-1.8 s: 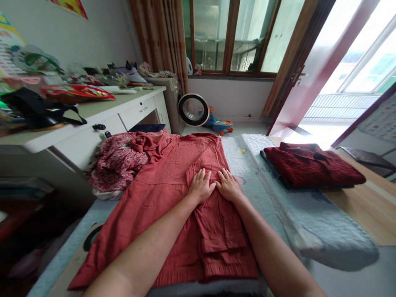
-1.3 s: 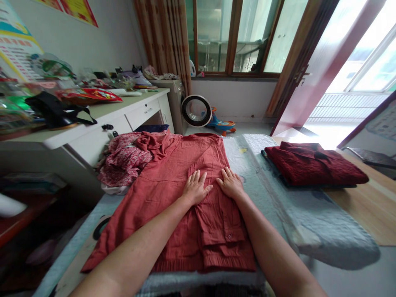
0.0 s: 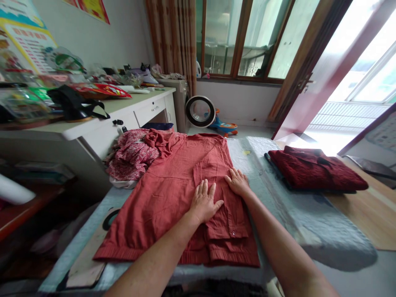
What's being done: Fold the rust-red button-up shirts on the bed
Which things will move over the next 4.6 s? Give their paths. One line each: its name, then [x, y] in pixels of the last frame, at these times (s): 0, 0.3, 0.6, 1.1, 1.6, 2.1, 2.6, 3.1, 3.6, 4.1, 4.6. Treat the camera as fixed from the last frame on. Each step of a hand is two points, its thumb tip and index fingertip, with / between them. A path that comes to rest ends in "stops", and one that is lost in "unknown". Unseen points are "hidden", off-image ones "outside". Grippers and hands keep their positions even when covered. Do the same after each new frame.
left hand: [223, 201]/[214, 183] [220, 198]/[213, 183] [215, 197]/[212, 182] [216, 195]/[206, 180] [204, 190]/[204, 182] [216, 198]/[216, 194] [208, 195]/[210, 194] [224, 205]/[222, 190] [223, 207]/[222, 190] [223, 207]/[220, 188] [217, 198]/[213, 183]
right hand: [225, 176]/[229, 169] [231, 177]/[230, 171] [222, 187]/[219, 176] [220, 191]/[224, 180] [228, 189]/[227, 180] [231, 192]/[224, 184] [240, 193]/[231, 181] [235, 186]/[240, 189] [239, 186]/[238, 188] [234, 185]/[232, 178] [225, 191]/[225, 181]

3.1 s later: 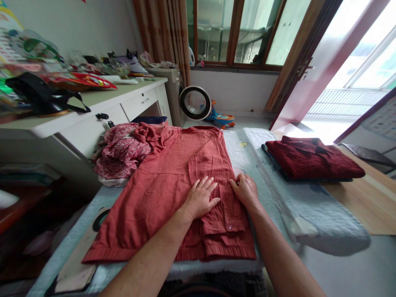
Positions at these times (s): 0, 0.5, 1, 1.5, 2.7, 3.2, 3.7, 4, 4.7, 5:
left hand: [220, 199]/[218, 184] [219, 201]/[218, 184] [220, 201]/[216, 182] [213, 192]/[209, 177] [208, 191]/[204, 177] [211, 194]/[203, 177] stops
right hand: [232, 179]/[236, 182] [236, 179]/[235, 181] [230, 178]/[228, 172] [221, 184]/[221, 174] [220, 181]/[222, 172] [230, 181]/[235, 180] [233, 179]/[233, 181] [234, 180]/[234, 181] [223, 182]/[222, 172] [223, 183]/[223, 173]

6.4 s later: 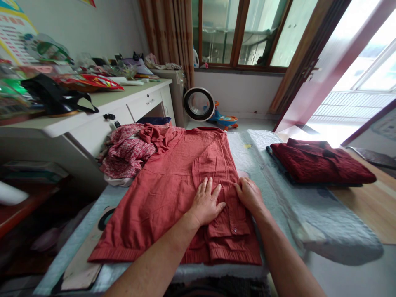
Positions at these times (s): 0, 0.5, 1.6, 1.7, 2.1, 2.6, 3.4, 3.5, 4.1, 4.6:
right hand: [236, 184]/[238, 188] [238, 183]/[240, 187] [238, 189]/[239, 184] [238, 190]/[239, 184] [239, 190]/[239, 184] [239, 193]/[236, 188] [241, 201]/[237, 193] [241, 200]/[237, 194] [243, 209]/[238, 200] [244, 213]/[239, 200]

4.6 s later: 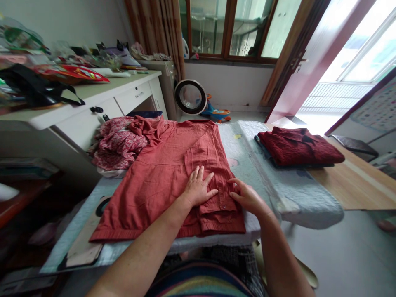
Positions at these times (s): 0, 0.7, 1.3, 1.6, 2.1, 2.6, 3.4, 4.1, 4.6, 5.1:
left hand: [217, 192]/[213, 174] [213, 186]/[210, 174] [213, 188]/[206, 169] [206, 173]/[207, 167] [211, 161]/[209, 155] [212, 155]/[209, 148] [218, 149]/[215, 142] [209, 166]/[207, 157] [209, 203]/[204, 176] [221, 191]/[219, 178]
right hand: [232, 194]/[228, 184] [216, 184]/[218, 173] [208, 174]/[211, 163] [208, 175]/[211, 163] [209, 174]/[211, 164] [209, 174]/[211, 164] [209, 174]/[211, 164] [212, 173]/[211, 164] [213, 172]/[211, 165] [215, 166]/[214, 168]

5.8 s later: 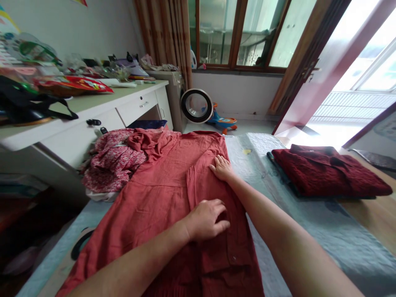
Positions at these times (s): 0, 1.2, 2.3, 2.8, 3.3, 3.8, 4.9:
left hand: [229, 222]/[228, 213] [212, 173]/[205, 161] [203, 168]/[206, 162] [214, 176]/[207, 162] [213, 175]/[208, 163] [215, 195]/[208, 178] [211, 239]/[208, 209]
right hand: [209, 165]/[214, 160] [209, 146]/[212, 146] [208, 146]/[210, 146] [208, 148]/[209, 148] [213, 169]/[213, 161] [218, 187]/[218, 177] [218, 209]/[218, 195]

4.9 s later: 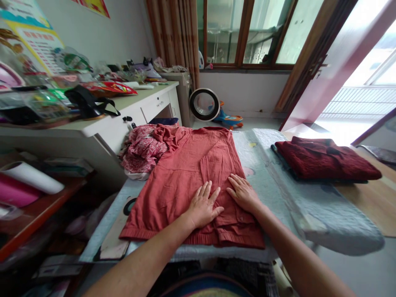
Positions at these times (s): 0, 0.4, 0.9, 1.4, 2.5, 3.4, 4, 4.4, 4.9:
rust-red button-up shirt: [193, 176] [193, 176] [191, 177] [194, 177] [196, 179] [213, 179] stops
left hand: [222, 209]/[219, 188] [209, 193]/[206, 175] [169, 146]/[164, 139] [196, 165]/[199, 158] [160, 183]/[167, 170] [205, 193]/[212, 187] [189, 186]/[188, 172] [197, 201]/[197, 186] [202, 205]/[200, 189]
right hand: [228, 188]/[227, 178] [216, 165]/[215, 165] [207, 166]/[206, 161] [210, 163]/[210, 155] unknown

